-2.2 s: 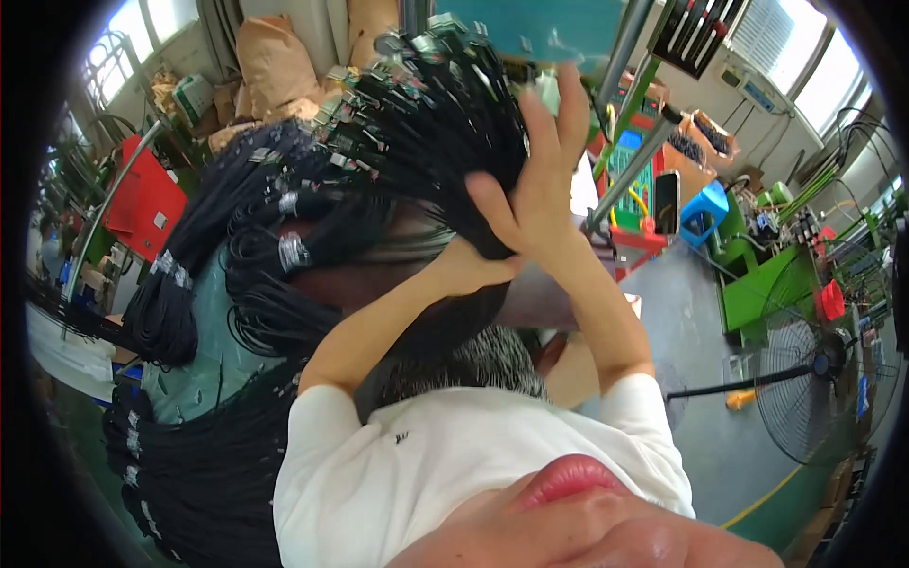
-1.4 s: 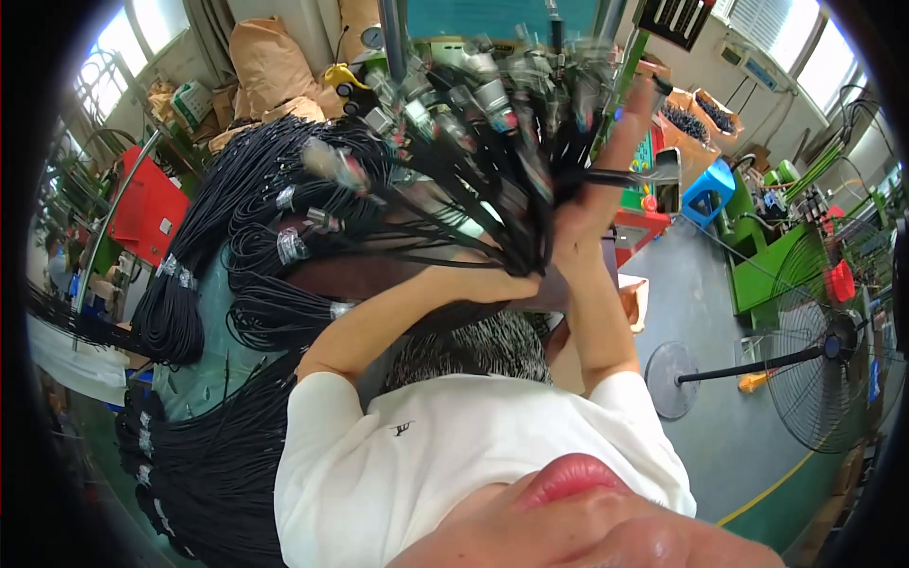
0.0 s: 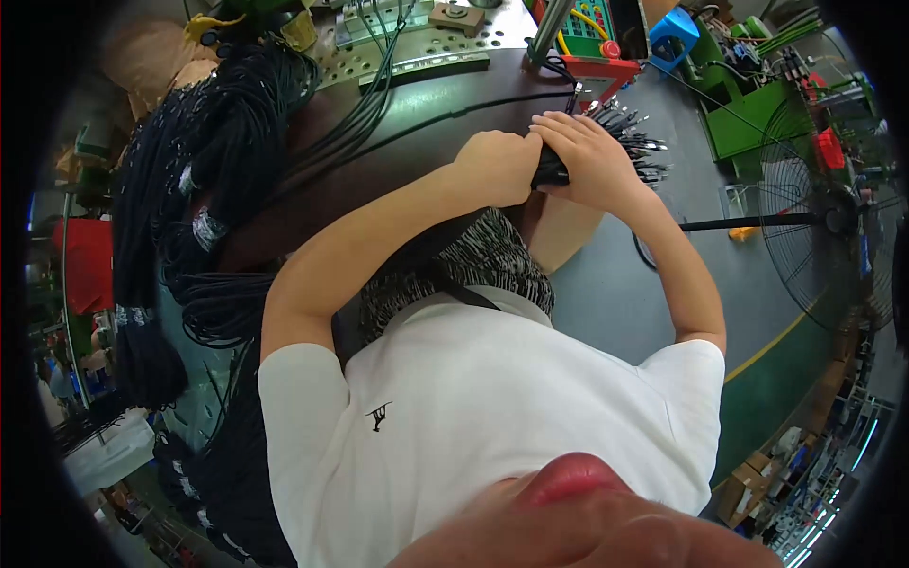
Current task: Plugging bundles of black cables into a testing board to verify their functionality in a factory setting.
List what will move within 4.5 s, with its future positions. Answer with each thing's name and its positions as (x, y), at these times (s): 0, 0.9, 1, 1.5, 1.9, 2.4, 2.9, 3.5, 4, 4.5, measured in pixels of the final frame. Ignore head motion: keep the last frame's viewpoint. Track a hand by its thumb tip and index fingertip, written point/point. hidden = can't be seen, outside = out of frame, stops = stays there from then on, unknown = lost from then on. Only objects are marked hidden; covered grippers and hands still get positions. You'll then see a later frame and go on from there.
large taped bundle of black cables: (547, 163) (370, 222) (393, 214) (378, 173) (400, 222) (392, 225) stops
slotted metal fixture bar: (423, 68) (423, 68) (423, 68) (423, 68) (423, 68) (423, 68) (420, 76) (429, 75) (429, 75) (431, 112)
four black cables with metal connectors: hidden hidden hidden hidden hidden hidden hidden (496, 86) (495, 169) (413, 150)
left hand: (521, 188)/(521, 158) (191, 297)/(173, 257) (227, 266)/(216, 238) (205, 226)/(199, 199) (272, 229)/(254, 165) (370, 146)/(370, 131) (390, 132)/(393, 134) (458, 100)/(454, 92) (493, 174)/(513, 172) (425, 131)/(452, 146)
right hand: (553, 181)/(540, 128) (556, 183)/(520, 118) (557, 174)/(522, 110) (537, 143)/(516, 85) (553, 167)/(526, 102) (512, 112)/(503, 61) (450, 78)/(444, 59) (555, 93)/(553, 78) (498, 110)/(494, 96) (454, 103)/(446, 84)

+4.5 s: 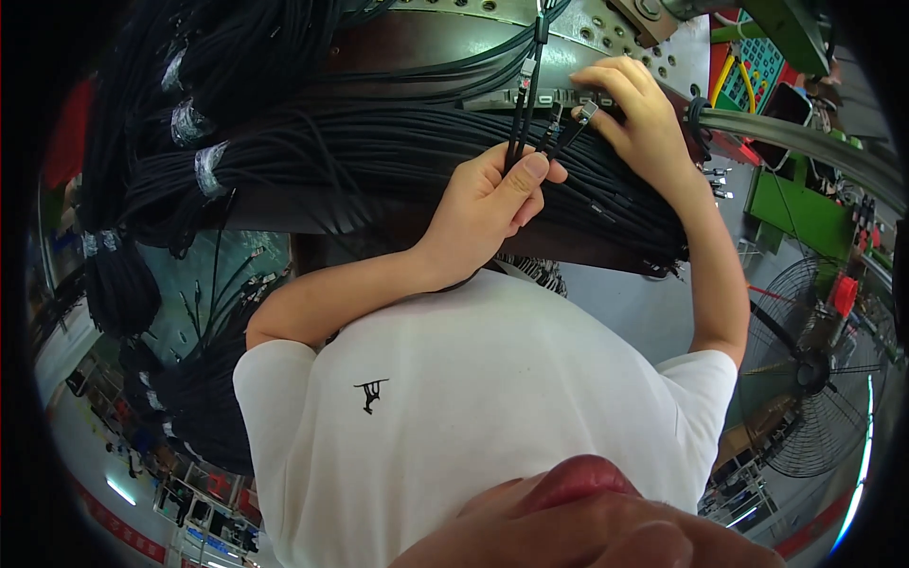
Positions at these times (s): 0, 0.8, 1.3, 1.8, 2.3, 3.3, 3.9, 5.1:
slotted metal fixture bar: (547, 99) (553, 104) (518, 97) (526, 98) (553, 101) (538, 101) (546, 102) (549, 98)
small bunch of black cables with molded plugs: (462, 74) (462, 74) (462, 74) (462, 74) (462, 74) (462, 74) (462, 74) (512, 58)
four black cables with metal connectors: (514, 163) (494, 151) (477, 154) (488, 159) (456, 169) (528, 185) (569, 182) (580, 192)
left hand: (544, 157)/(560, 179) (536, 144)/(548, 154) (486, 116)/(535, 142) (507, 124)/(545, 154) (449, 103)/(519, 131) (542, 201)/(551, 247) (576, 163)/(578, 208) (498, 11)/(508, 31)
right hand: (582, 110)/(586, 80) (588, 120)/(590, 103) (551, 119)/(534, 103) (539, 122)/(531, 109) (575, 99)/(578, 84) (568, 108)/(558, 90) (611, 112)/(614, 100) (625, 113)/(613, 99)

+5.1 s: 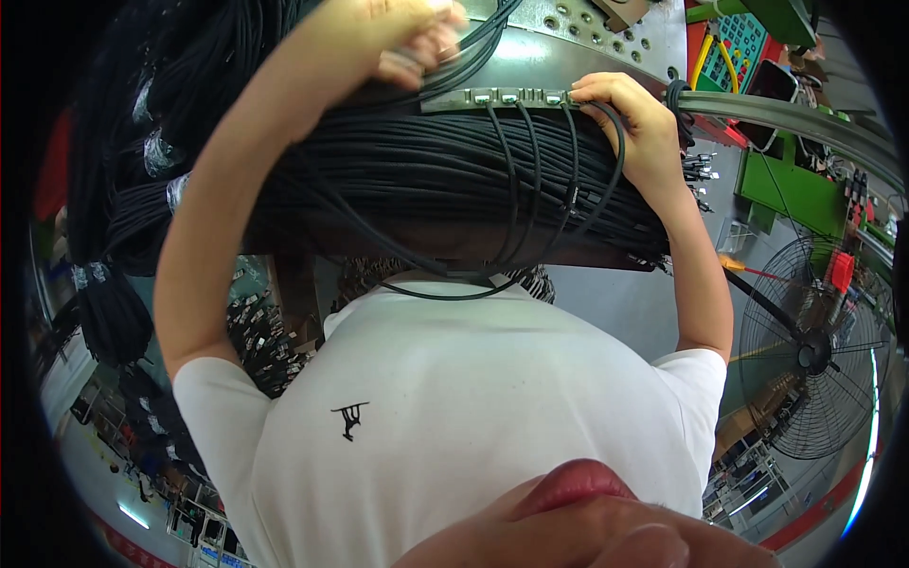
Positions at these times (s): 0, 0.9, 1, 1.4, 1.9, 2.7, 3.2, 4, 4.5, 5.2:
slotted metal fixture bar: hidden hidden hidden outside (489, 8) outside outside stops
small bunch of black cables with molded plugs: (469, 60) (491, 44) (481, 39) (470, 43) (413, 110) hidden hidden hidden hidden hidden
four black cables with metal connectors: (547, 199) (542, 202) (542, 202) (542, 202) (542, 202) (542, 202) (528, 190) (477, 47) (494, 45) (485, 50)
black comb-shaped plastic runner: hidden hidden hidden hidden outside (461, 0) (499, 90) stops
left hand: (444, 12)/(460, 31) outside outside (500, 16)/(513, 63) (449, 96)/(434, 168) unknown
right hand: (596, 105)/(583, 91) outside outside outside outside/(497, 19) outside (537, 96)/(532, 80) outside outside (641, 30)/outside

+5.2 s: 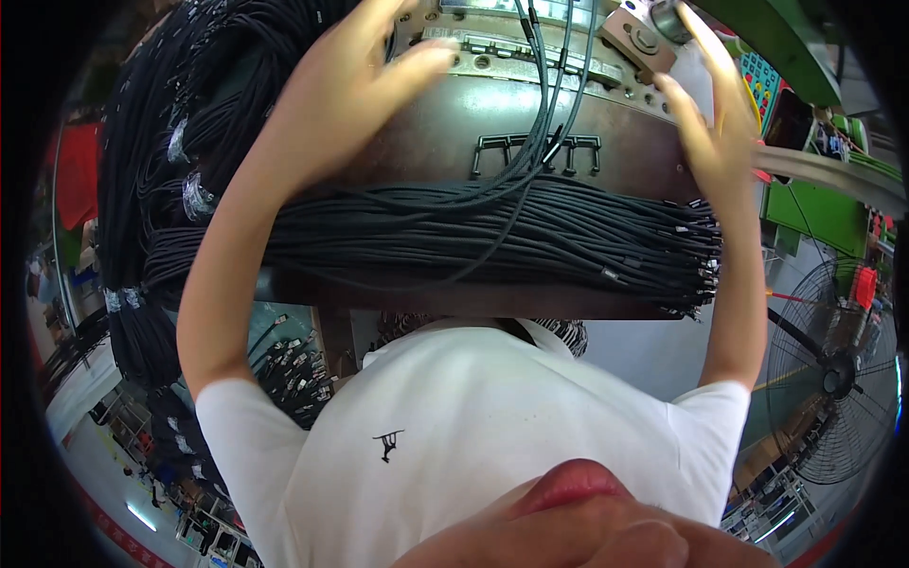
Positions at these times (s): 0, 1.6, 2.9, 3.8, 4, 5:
slotted metal fixture bar: (523, 53) (523, 53) (523, 53) (523, 53) (523, 53) (572, 126)
black comb-shaped plastic runner: (537, 148) (537, 148) (537, 148) (758, 233) hidden hidden
right hand: (673, 78)/(692, 28) (710, 285)/(701, 267) (711, 298)/(708, 287) (765, 253)/(774, 243) (696, 171)/(700, 148) (622, 135)/(607, 118)

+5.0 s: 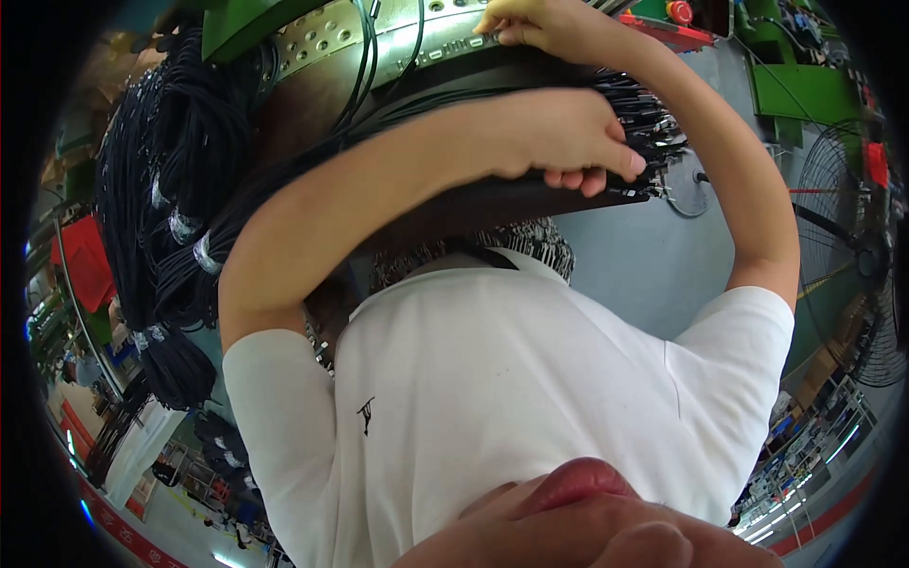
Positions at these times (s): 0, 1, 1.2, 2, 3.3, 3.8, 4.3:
slotted metal fixture bar: (452, 50) (448, 88) (424, 94) (443, 87) (471, 84) (466, 78) (480, 81)
four black cables with metal connectors: (618, 153) (475, 147) (432, 155) (456, 167) (483, 139) (503, 155) (507, 163)
left hand: (636, 176)/(603, 188) (469, 150)/(500, 153) (414, 151)/(454, 153) (443, 152)/(487, 170) (467, 132)/(531, 148) (495, 102)/(543, 138) (452, 182)/(470, 183)
right hand: (505, 40)/(490, 33) (506, 56)/(479, 42) (473, 87)/(449, 77) (470, 67)/(445, 61) (523, 82)/(501, 74) (522, 82)/(514, 65) (540, 77)/(536, 67)

